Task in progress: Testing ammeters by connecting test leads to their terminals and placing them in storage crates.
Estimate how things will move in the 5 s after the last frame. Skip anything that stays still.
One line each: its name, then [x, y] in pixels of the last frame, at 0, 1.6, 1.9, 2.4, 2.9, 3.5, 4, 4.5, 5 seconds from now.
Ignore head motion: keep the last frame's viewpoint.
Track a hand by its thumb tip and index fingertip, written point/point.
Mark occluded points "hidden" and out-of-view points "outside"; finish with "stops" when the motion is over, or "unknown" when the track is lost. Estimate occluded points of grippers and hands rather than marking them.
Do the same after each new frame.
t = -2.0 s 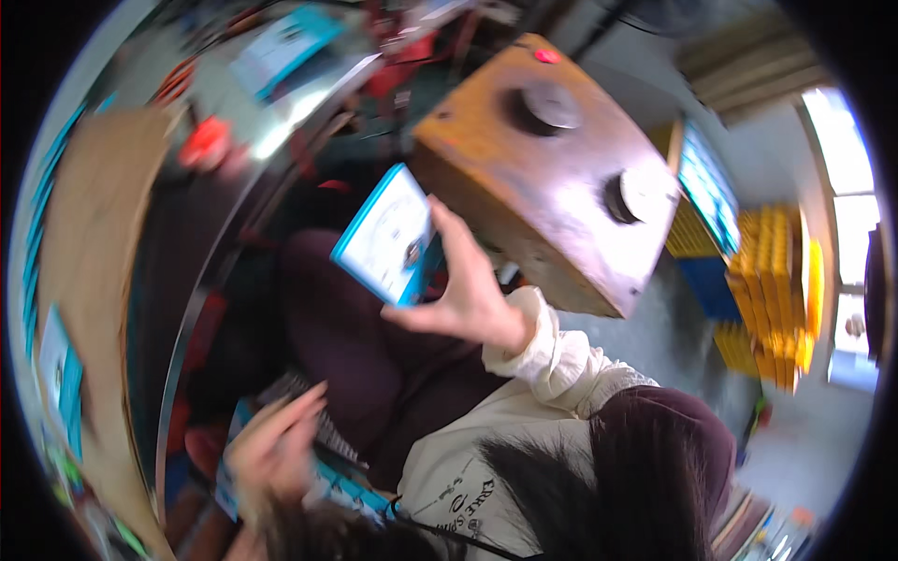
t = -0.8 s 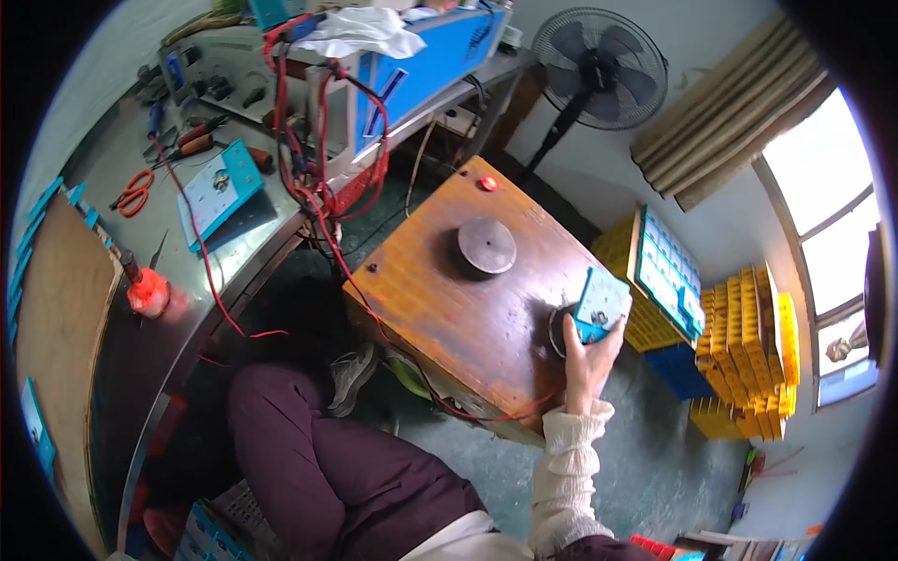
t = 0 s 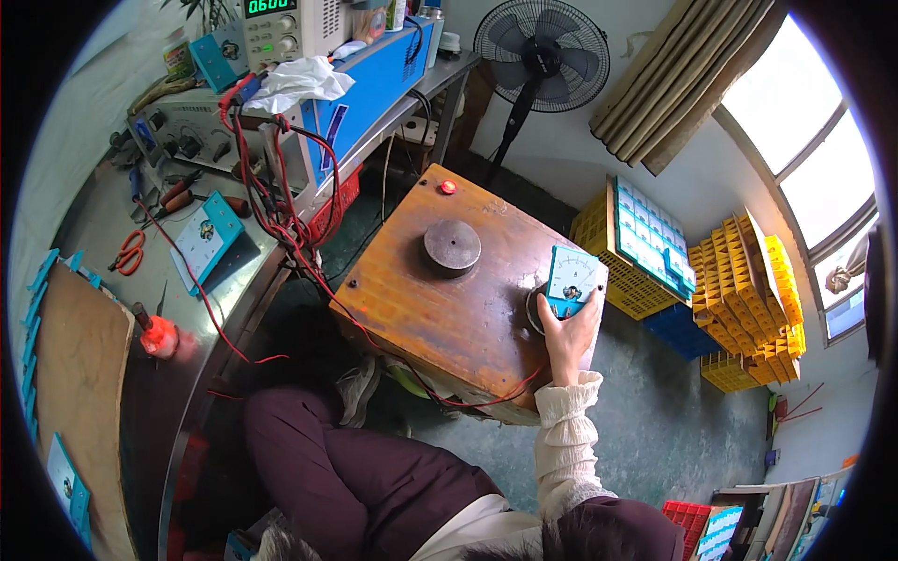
blue and white ammeter: [574, 282] [261, 468] [269, 460] [266, 463] [264, 470] [257, 469] outside outside outside
red alligator clip test lead: hidden [305, 492] [317, 480] [313, 485] [313, 493] [301, 491] [306, 522] [320, 477] [335, 433]
black alligator clip test lead: hidden [300, 513] [306, 505] [304, 508] [302, 516] [296, 519] [295, 527] [306, 481] [320, 436]
left hand: [347, 499]/[352, 486] [271, 514]/[243, 491] [276, 502]/[250, 475] [273, 506]/[248, 481] [267, 512]/[250, 487] [259, 517]/[237, 494] outside outside outside
right hand: [540, 299]/[598, 288] [309, 506]/[307, 492] [318, 489]/[317, 476] [315, 494]/[313, 480] [316, 503]/[310, 488] [307, 494]/[302, 485] [307, 530]/[298, 524] [331, 422]/[327, 411] [330, 436]/[326, 430]

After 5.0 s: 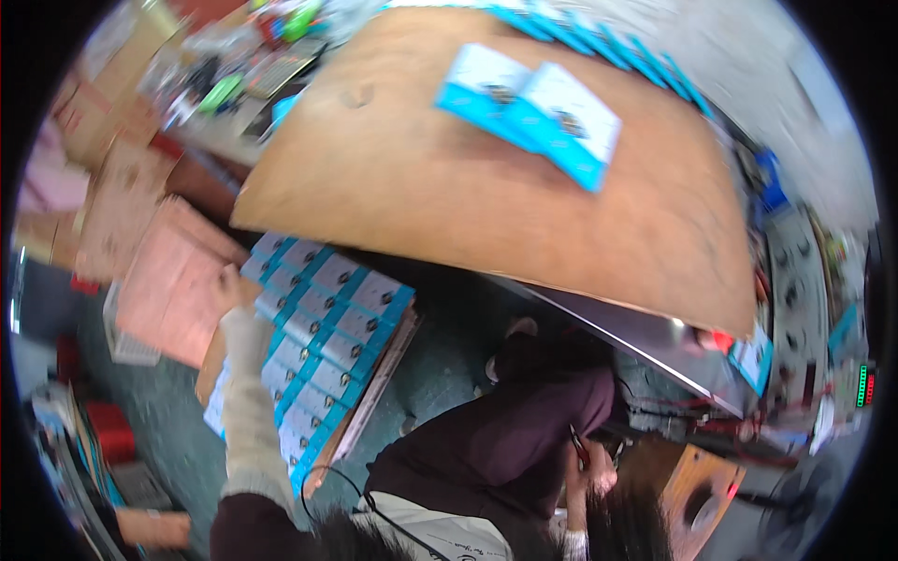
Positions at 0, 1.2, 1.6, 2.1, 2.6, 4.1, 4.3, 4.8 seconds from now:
blue and white ammeter: [565, 123] [583, 380] [560, 384] [547, 375] [573, 396] outside stops
red alligator clip test lead: [581, 452] [572, 474] [543, 468] [556, 446] [566, 455] outside outside hidden
black alligator clip test lead: [574, 435] [569, 464] [530, 442] [522, 439] [539, 445] hidden hidden hidden
left hand: [225, 263]/[233, 264] [555, 411]/[549, 359] [532, 412]/[528, 360] [522, 403]/[515, 354] [543, 422]/[545, 377] [552, 483]/[579, 460] [549, 486]/[578, 465] [548, 489]/[574, 467]
right hand: [576, 445]/[583, 443] [557, 473]/[575, 474] [524, 454]/[549, 446] [547, 447]/[563, 450] [543, 453]/[618, 433] outside stops

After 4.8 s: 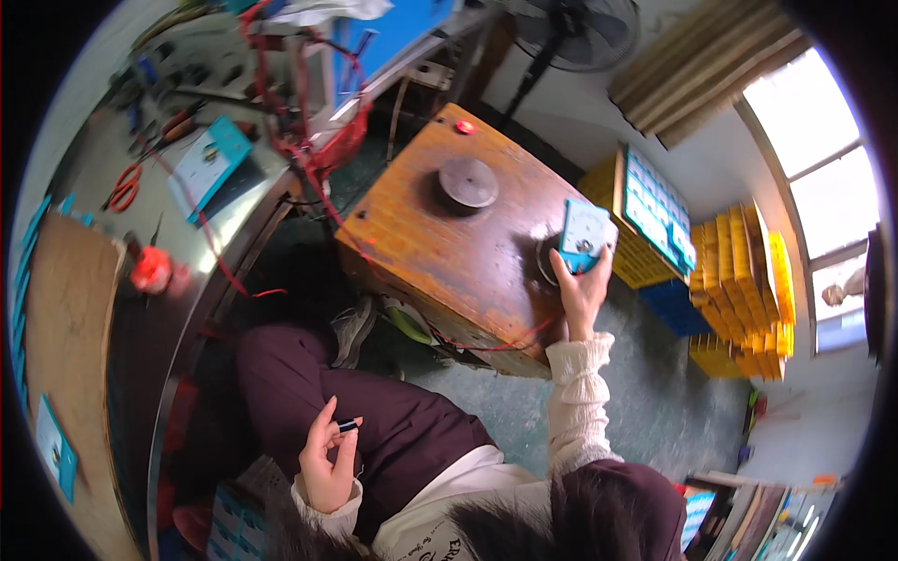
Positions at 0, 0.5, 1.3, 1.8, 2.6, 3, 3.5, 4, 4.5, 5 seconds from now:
blue and white ammeter: [585, 236] [506, 226] [248, 433] [254, 426] [248, 441] [262, 416] [236, 546] outside outside outside
red alligator clip test lead: hidden hidden [303, 450] [307, 444] [300, 452] [325, 432] [308, 452] [312, 423] [317, 394] [328, 431]
black alligator clip test lead: hidden hidden [290, 482] [295, 477] [295, 481] [306, 470] [297, 460] [300, 431] [304, 401] [316, 439]
small black cylinder: [347, 425] [309, 427] hidden hidden hidden hidden hidden hidden hidden [78, 492]
left hand: [354, 435]/[334, 400] [320, 431]/[296, 404] [257, 479]/[240, 453] [262, 473]/[245, 447] [262, 482]/[251, 462] [262, 464]/[248, 440] [263, 557]/[264, 554] outside outside unknown
right hand: [554, 254]/[605, 243] [465, 279]/[521, 229] [305, 460]/[299, 448] [310, 455]/[305, 442] [301, 461]/[295, 447] [326, 435]/[325, 425] [306, 464]/[298, 457] [328, 374]/[332, 367] [316, 406]/[303, 397] [323, 441]/[318, 431]

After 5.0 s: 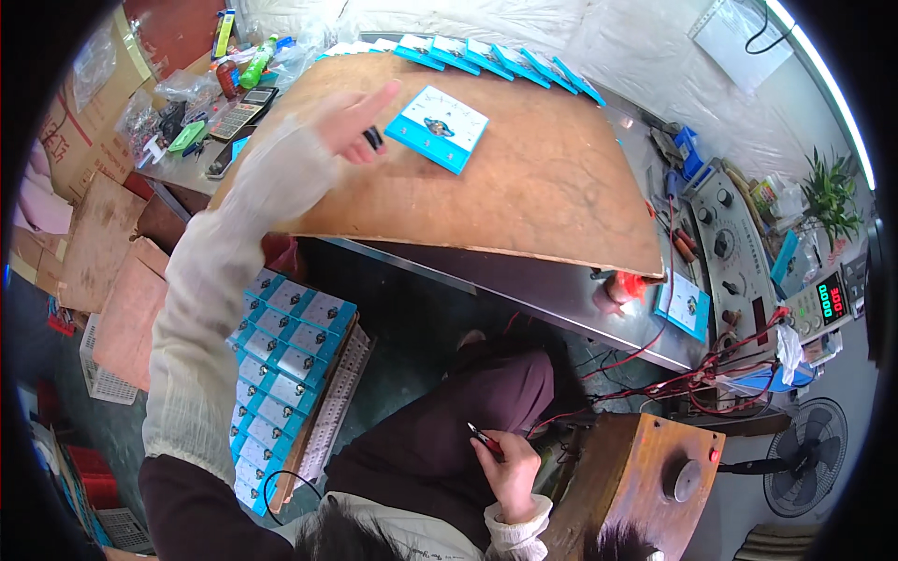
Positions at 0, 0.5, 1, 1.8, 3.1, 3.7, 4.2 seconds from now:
blue and white ammeter: [438, 128] [510, 334] [468, 349] [471, 357] outside outside [668, 555]
red alligator clip test lead: [491, 446] [484, 438] [475, 429] [484, 419] outside outside outside
black alligator clip test lead: [478, 435] [469, 423] [458, 409] [457, 413] hidden hidden hidden
small black cylinder: [373, 137] hidden hidden hidden [504, 467] [499, 447] [496, 440]
left hand: [392, 97]/[387, 123] [473, 370]/[473, 332] [443, 378]/[437, 348] [444, 384]/[440, 355] [496, 472]/[520, 448] [494, 451]/[515, 430] [491, 446]/[512, 423]
right hand: [477, 442]/[488, 437] [514, 448]/[530, 445] [454, 419]/[469, 413] [473, 418]/[493, 414] [644, 552]/outside [644, 552]/outside [650, 540]/outside

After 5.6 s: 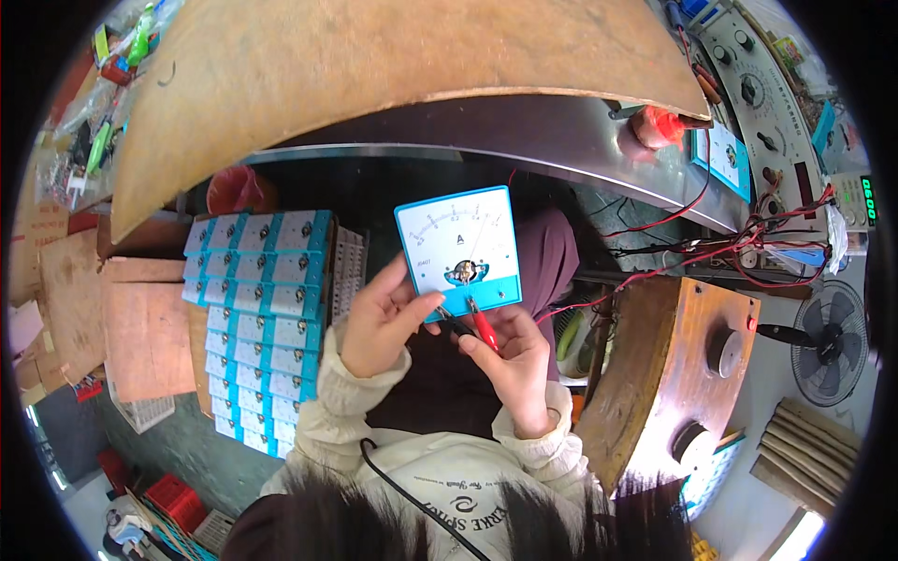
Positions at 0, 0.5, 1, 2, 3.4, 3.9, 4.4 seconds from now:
blue and white ammeter: [459, 254] [491, 258] [500, 259] [281, 254] hidden hidden hidden
red alligator clip test lead: [483, 327] [517, 327] [524, 328] [496, 332] hidden [486, 240] [486, 238]
black alligator clip test lead: [455, 324] [486, 331] [494, 330] [475, 319] hidden [478, 225] [476, 223]
left hand: [435, 298]/[429, 250] [465, 300]/[452, 242] [478, 298]/[464, 244] [300, 296]/[284, 286] [175, 8]/outside outside [265, 17]/outside
right hand: [463, 339]/[486, 308] [508, 336]/[517, 320] [514, 337]/[527, 321] [480, 330]/[483, 317] [472, 244]/[482, 233] [478, 240]/[487, 225] [479, 240]/[488, 229]

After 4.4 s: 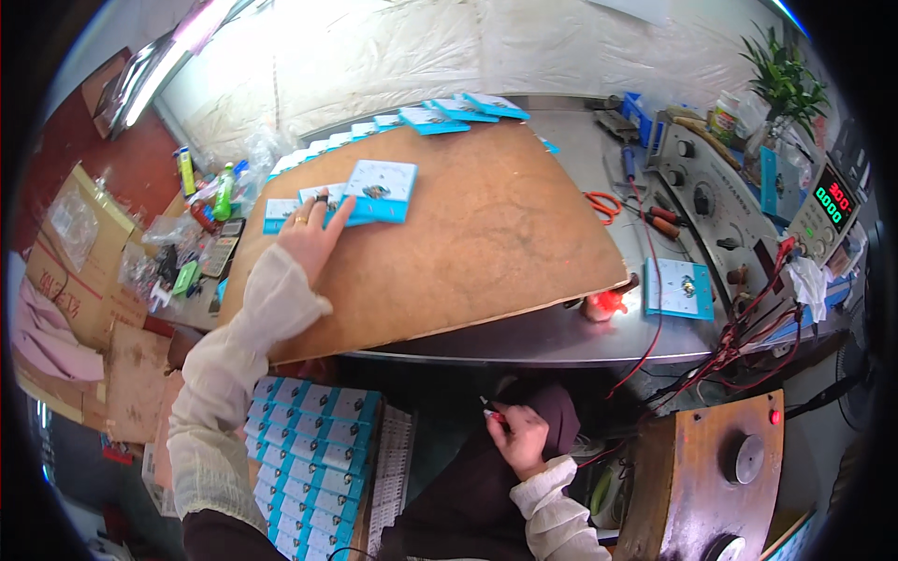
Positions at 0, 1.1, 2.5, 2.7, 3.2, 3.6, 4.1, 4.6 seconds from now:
blue and white ammeter: [282, 215] [314, 414] [473, 421] [466, 421] [567, 465] [744, 552] stops
blue and white ammeter: [324, 202] [298, 270] stops
blue and white ammeter: [379, 191] [359, 276] stops
red alligator clip test lead: [495, 415] hidden [509, 468] [502, 471] hidden hidden hidden hidden
black alligator clip test lead: [487, 404] hidden [483, 476] [474, 476] hidden hidden hidden hidden
small black cylinder: [321, 198] hidden hidden hidden [509, 499] [524, 455] [526, 478] [520, 474]
left hand: [322, 243]/[349, 196] [323, 446]/[311, 412] [460, 451]/[462, 417] [452, 451]/[455, 417] [500, 500]/[513, 456] [519, 456]/[533, 430] [522, 477]/[538, 454] [516, 475]/[532, 450]
right hand: [490, 417]/[497, 408] [509, 473]/[519, 468] [502, 471]/[516, 470] [490, 474]/[508, 464] [532, 501]/[618, 464] [725, 544]/outside unknown

